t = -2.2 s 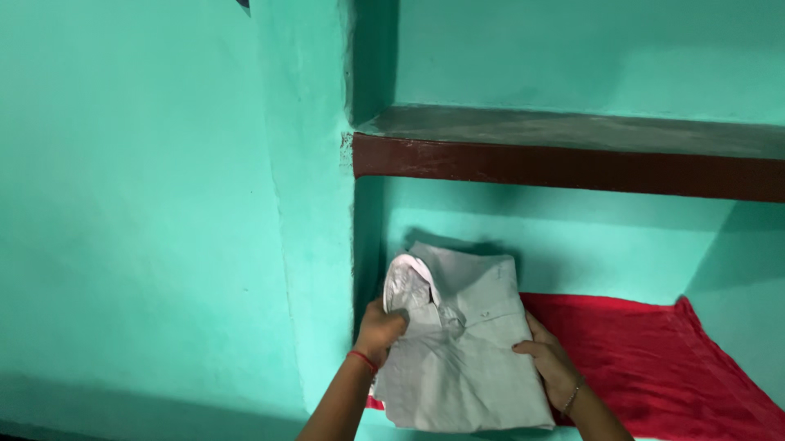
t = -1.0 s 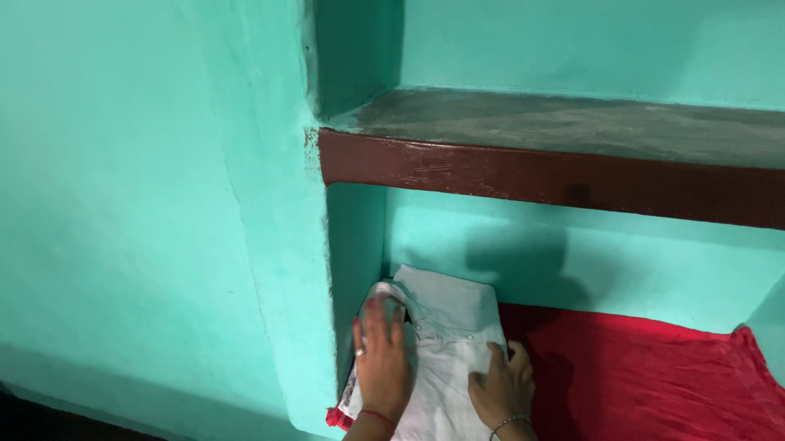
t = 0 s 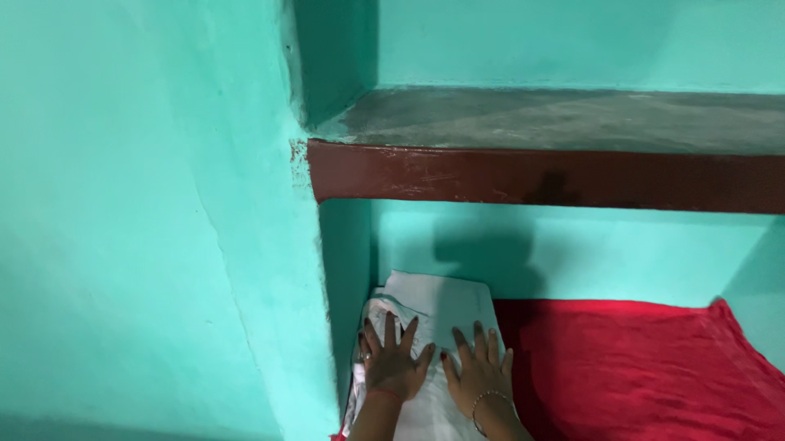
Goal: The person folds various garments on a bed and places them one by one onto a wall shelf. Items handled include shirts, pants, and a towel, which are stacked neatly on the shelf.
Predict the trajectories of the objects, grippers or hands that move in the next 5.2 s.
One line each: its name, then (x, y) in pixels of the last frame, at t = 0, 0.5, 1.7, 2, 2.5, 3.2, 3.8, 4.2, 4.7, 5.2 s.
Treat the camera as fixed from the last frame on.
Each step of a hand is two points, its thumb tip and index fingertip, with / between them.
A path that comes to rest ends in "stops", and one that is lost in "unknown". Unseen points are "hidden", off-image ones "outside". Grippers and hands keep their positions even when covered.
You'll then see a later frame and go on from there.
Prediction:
left hand: (431, 349)/(413, 319) (422, 358)/(407, 318) (369, 335)/(326, 274) outside/(130, 390) unknown
right hand: (446, 358)/(459, 330) (466, 378)/(478, 339) (439, 278)/(437, 231) (338, 361)/(333, 295) outside unknown

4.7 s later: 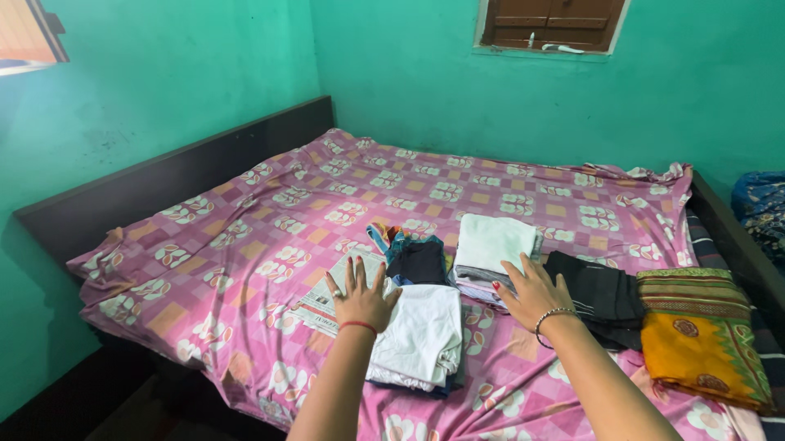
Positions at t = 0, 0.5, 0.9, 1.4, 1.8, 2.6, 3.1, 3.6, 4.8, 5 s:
folded white pants: (417, 333) (417, 333) (417, 333) (401, 325) (402, 320) (409, 307) (471, 260) (611, 297) outside hidden
left hand: (401, 289)/(382, 261) (390, 300)/(373, 280) (379, 321)/(359, 305) (367, 324)/(355, 312) (374, 316)/(360, 308) (379, 304)/(388, 281) (427, 251)/(437, 223) (548, 274)/(568, 243) outside outside
right hand: (498, 288)/(506, 261) (453, 297)/(463, 271) (441, 348)/(452, 310) (414, 357)/(452, 330) (412, 358)/(432, 329) (427, 324)/(444, 302) (496, 267)/(499, 266) (669, 335)/(677, 346) unknown

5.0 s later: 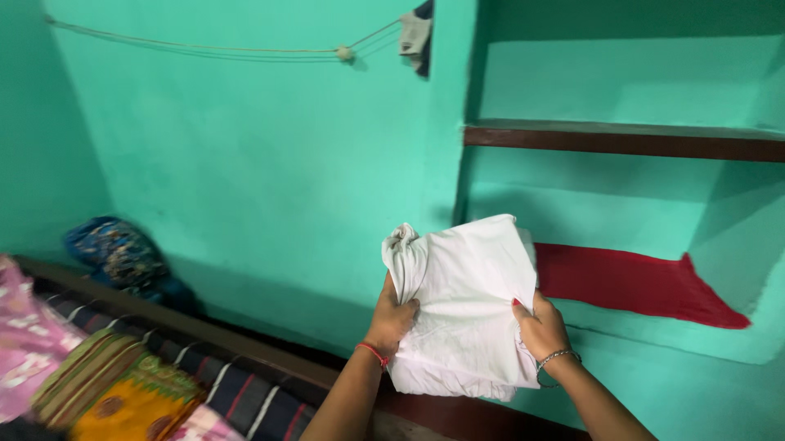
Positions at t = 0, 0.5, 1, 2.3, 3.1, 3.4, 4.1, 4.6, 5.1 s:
folded white pants: (464, 309) (571, 290) (614, 301) (576, 268) (567, 267) stops
left hand: (413, 307)/(400, 261) (528, 280)/(516, 243) (576, 294)/(560, 263) (552, 269)/(540, 245) (555, 259)/(539, 246) (553, 258)/(540, 249) (560, 264)/(542, 252) (565, 270)/(564, 259) (570, 279)/(560, 269)
right hand: (516, 300)/(516, 288) (622, 284)/(618, 281) (656, 295)/(653, 287) (600, 277)/(610, 268) (570, 273)/(577, 265) (569, 272)/(577, 264) (567, 271)/(575, 263) (570, 272)/(577, 265) (581, 286)/(586, 277)

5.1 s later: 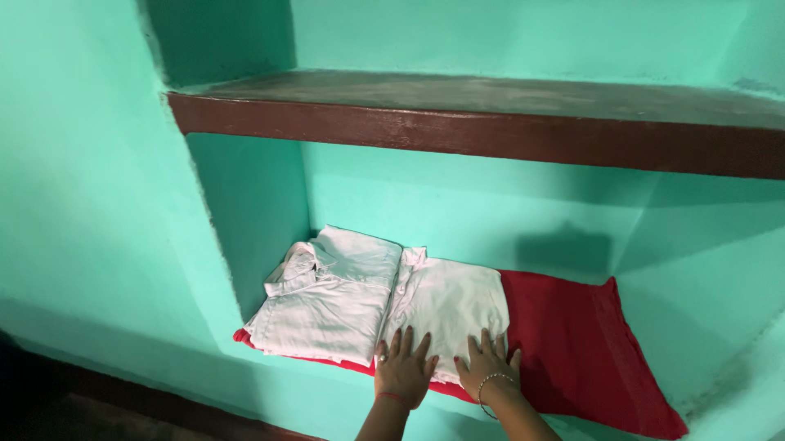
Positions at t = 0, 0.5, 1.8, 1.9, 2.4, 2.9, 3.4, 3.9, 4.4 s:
left hand: (437, 356)/(428, 331) (389, 286)/(368, 248) unknown
right hand: (458, 359)/(473, 334) (417, 267)/(432, 234) outside outside unknown

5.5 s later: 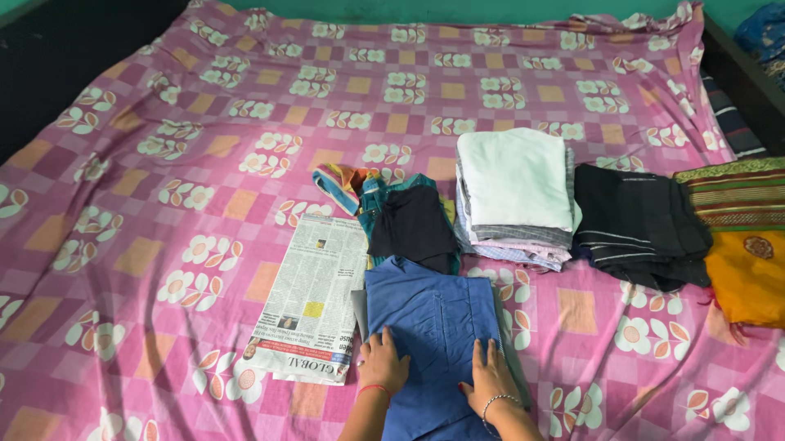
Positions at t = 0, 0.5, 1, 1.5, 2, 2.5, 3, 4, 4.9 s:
folded blue pants: (435, 347) (427, 342) (428, 346) (451, 327) (493, 284) (643, 319) outside outside hidden
left hand: (409, 360)/(383, 325) (398, 362)/(371, 339) (400, 359)/(372, 319) (427, 321)/(414, 268) (462, 261)/(469, 182) (544, 299)/(557, 217) outside outside unknown
right hand: (462, 386)/(481, 338) (452, 384)/(479, 324) (452, 381)/(480, 318) (472, 348)/(488, 347) (551, 309)/(509, 305) (772, 323)/(747, 274) outside unknown

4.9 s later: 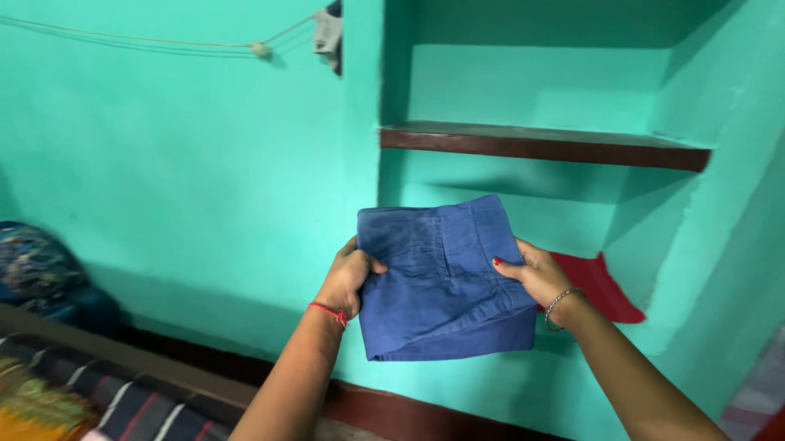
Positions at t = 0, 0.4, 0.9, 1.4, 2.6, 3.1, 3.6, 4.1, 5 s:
folded blue pants: (444, 279) (474, 266) (494, 248) (518, 237) (495, 276) stops
left hand: (379, 271)/(380, 236) (422, 245)/(421, 220) (451, 224)/(454, 206) (482, 215)/(481, 198) (472, 270)/(469, 257) (495, 261)/(484, 252) (496, 260)/(485, 253) (496, 250)/(495, 232) (493, 178)/(483, 167)
right hand: (492, 263)/(490, 244) (517, 248)/(517, 234) (528, 232)/(530, 227) (551, 222)/(552, 217) (522, 277)/(539, 270) (500, 264)/(510, 257) (499, 264)/(510, 257) (506, 247)/(518, 240) (529, 175)/(539, 167)

